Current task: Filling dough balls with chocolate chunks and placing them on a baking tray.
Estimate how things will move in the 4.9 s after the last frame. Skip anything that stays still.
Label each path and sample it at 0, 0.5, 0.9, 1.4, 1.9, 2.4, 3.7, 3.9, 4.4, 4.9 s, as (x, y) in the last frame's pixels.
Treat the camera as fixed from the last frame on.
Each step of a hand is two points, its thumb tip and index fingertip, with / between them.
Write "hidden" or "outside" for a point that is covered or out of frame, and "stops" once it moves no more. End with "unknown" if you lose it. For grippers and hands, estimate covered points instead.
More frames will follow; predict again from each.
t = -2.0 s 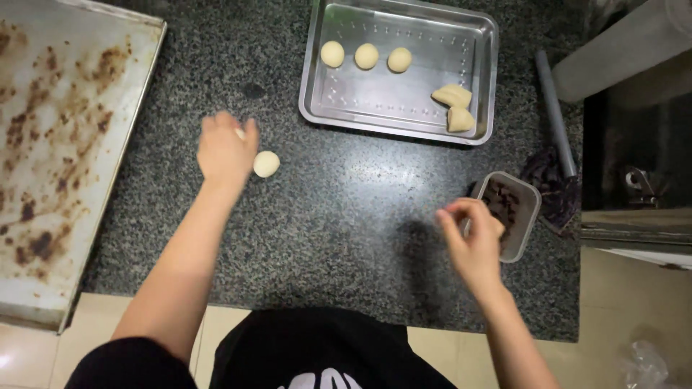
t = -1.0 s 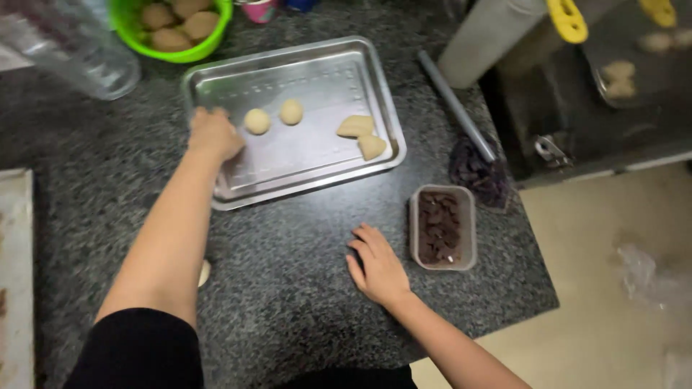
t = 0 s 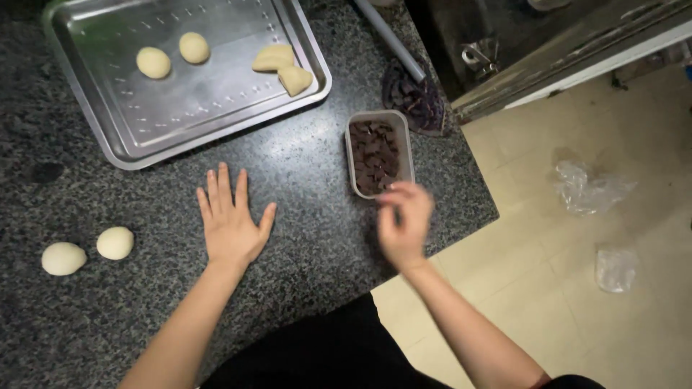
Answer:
pale dough ball: hidden hidden hidden (244, 237) (262, 247) (272, 231) (251, 241) (254, 243) (266, 240) (268, 240)
dark chocolate chunk: hidden hidden hidden hidden hidden (309, 226) (253, 243) (256, 245) (262, 238) (267, 238)
left hand: (273, 206)/(242, 174) (277, 205)/(244, 168) (263, 202)/(229, 169) (242, 255)/(240, 237) (264, 254)/(240, 230) (269, 239)/(252, 217) (247, 243)/(250, 227) (248, 243)/(254, 229) (240, 236)/(257, 225) (244, 239)/(262, 228)
right hand: (385, 202)/(377, 203) (416, 155)/(415, 149) (386, 161)/(393, 157) (383, 161)/(392, 158) (384, 166)/(395, 160) (311, 243)/(321, 228) (396, 161)/(394, 158) (378, 170)/(377, 165) (361, 167)/(363, 158) (381, 151)/(383, 144)

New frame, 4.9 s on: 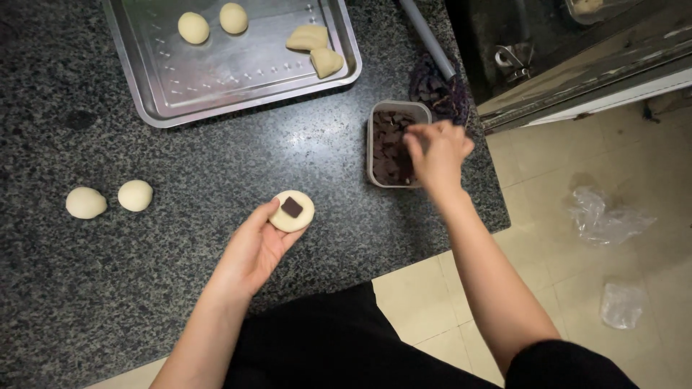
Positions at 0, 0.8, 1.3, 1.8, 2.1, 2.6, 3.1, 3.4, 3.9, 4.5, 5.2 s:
pale dough ball: (291, 211) (291, 213) (295, 211) (290, 212) (288, 214) (296, 228) (299, 227) (295, 229) (294, 217) stops
dark chocolate chunk: (292, 206) (291, 209) (299, 208) (294, 209) (291, 209) (298, 224) (298, 225) (292, 229) (296, 214) (290, 212) hidden
left hand: (272, 203)/(288, 197) (271, 208)/(287, 201) (272, 203)/(293, 192) (292, 214)/(292, 191) (282, 210)/(292, 192) (299, 226)/(299, 200) (290, 226)/(295, 193) (284, 233)/(274, 189) (260, 208)/(254, 174) (269, 191)/(303, 187) (279, 189)/(311, 208)
right hand: (406, 139)/(409, 133) (385, 124)/(395, 121) (316, 207)/(324, 207) (308, 207)/(311, 208) (314, 227)/(308, 185) (309, 242)/(306, 220) (303, 246)/(303, 210) (296, 241)/(305, 237) (302, 220)/(311, 217) (287, 232)/(300, 222) (286, 243)/(302, 193)

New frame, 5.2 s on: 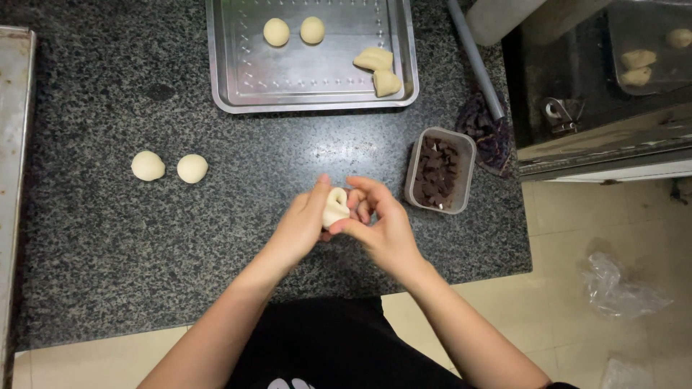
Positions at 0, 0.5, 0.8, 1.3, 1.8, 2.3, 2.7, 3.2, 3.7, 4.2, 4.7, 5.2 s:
pale dough ball: (335, 207) (331, 213) (331, 216) (335, 211) (320, 241) (222, 231) (157, 230) (149, 216) stops
pale dough ball: (276, 32) (276, 32) (276, 32) (276, 32) (276, 32) (276, 32) (276, 32) (276, 32) (289, 24) (324, 202) hidden hidden
left hand: (327, 178)/(350, 202) (320, 171)/(347, 204) (310, 166)/(356, 198) (319, 168)/(343, 218) (330, 197)/(337, 237) (234, 206)/(241, 235) (171, 212)/(156, 222) (267, 105)/(257, 74) (278, 52)/(275, 34) (308, 222)/(301, 205) (341, 202)/(326, 167) (340, 201)/(328, 160)
right hand: (327, 228)/(347, 185) (329, 223)/(340, 215) (337, 216)/(341, 211) (338, 209)/(348, 207) (326, 246)/(332, 241) (303, 254)/(321, 226) (346, 212)/(356, 206) (351, 193)/(359, 171) (355, 186)/(364, 162) (348, 187)/(358, 165) (350, 185)/(357, 164) (349, 181)/(354, 160)

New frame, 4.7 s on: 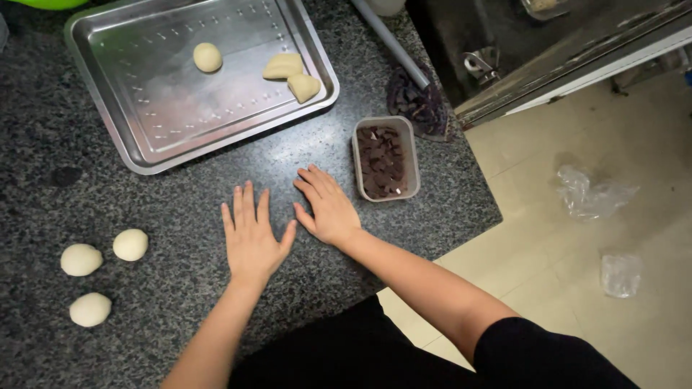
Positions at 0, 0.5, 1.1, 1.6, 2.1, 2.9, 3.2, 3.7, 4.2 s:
pale dough ball: hidden hidden (254, 240) (267, 241) (275, 245) (280, 256) (267, 259) (261, 256) (262, 256)
dark chocolate chunk: hidden hidden hidden hidden (368, 185) (285, 255) (278, 255) (268, 255) (267, 253)
left hand: (294, 223)/(266, 193) (293, 223)/(267, 185) (258, 227)/(229, 201) (268, 258)/(263, 241) (275, 249)/(253, 226) (265, 242)/(278, 220) (273, 251)/(263, 233) (262, 249)/(256, 231) (256, 243)/(260, 231)
right hand: (296, 205)/(296, 181) (293, 201)/(291, 178) (384, 154)/(378, 150) (382, 155)/(389, 143) (363, 195)/(368, 183) (287, 268)/(290, 249) (316, 231)/(321, 214) (372, 153)/(379, 146) (374, 146)/(383, 143)

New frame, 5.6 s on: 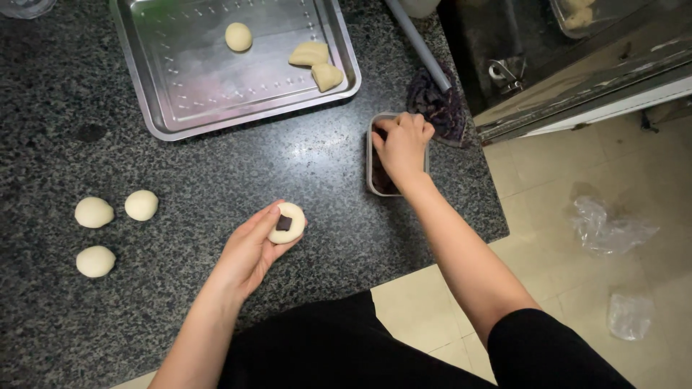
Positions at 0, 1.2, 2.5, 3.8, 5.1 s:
pale dough ball: (285, 223) (274, 223) (273, 252) (279, 233) (267, 246)
dark chocolate chunk: (284, 223) (276, 224) hidden (278, 231) (269, 240)
left hand: (272, 210)/(279, 204) (271, 221)/(271, 196) (280, 246)/(269, 198) (244, 215)/(277, 201) (241, 204)/(285, 230)
right hand: (373, 136)/(379, 129) (312, 211)/(302, 201) (285, 253)/(284, 244) (288, 239)/(294, 236) (264, 261)/(277, 247)

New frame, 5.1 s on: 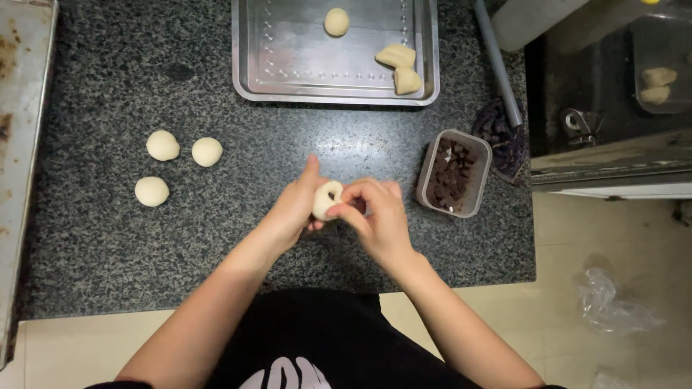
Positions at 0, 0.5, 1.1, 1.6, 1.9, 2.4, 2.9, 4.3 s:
pale dough ball: (328, 201) (327, 207) (327, 202) (331, 194) (328, 199) (316, 214) (317, 212) (308, 204)
left hand: (313, 157)/(342, 194) (329, 158)/(328, 208) (315, 153)/(335, 214) (296, 148)/(336, 205) (321, 155)/(330, 213) (311, 155)/(332, 220) (268, 189)/(302, 190) (121, 248)/(100, 240)
right hand: (327, 211)/(340, 202) (323, 217)/(333, 218) (323, 217)/(336, 210) (329, 205)/(346, 201) (324, 209)/(338, 207) (314, 229)/(328, 220) (308, 216)/(313, 221) (301, 210)/(301, 201)

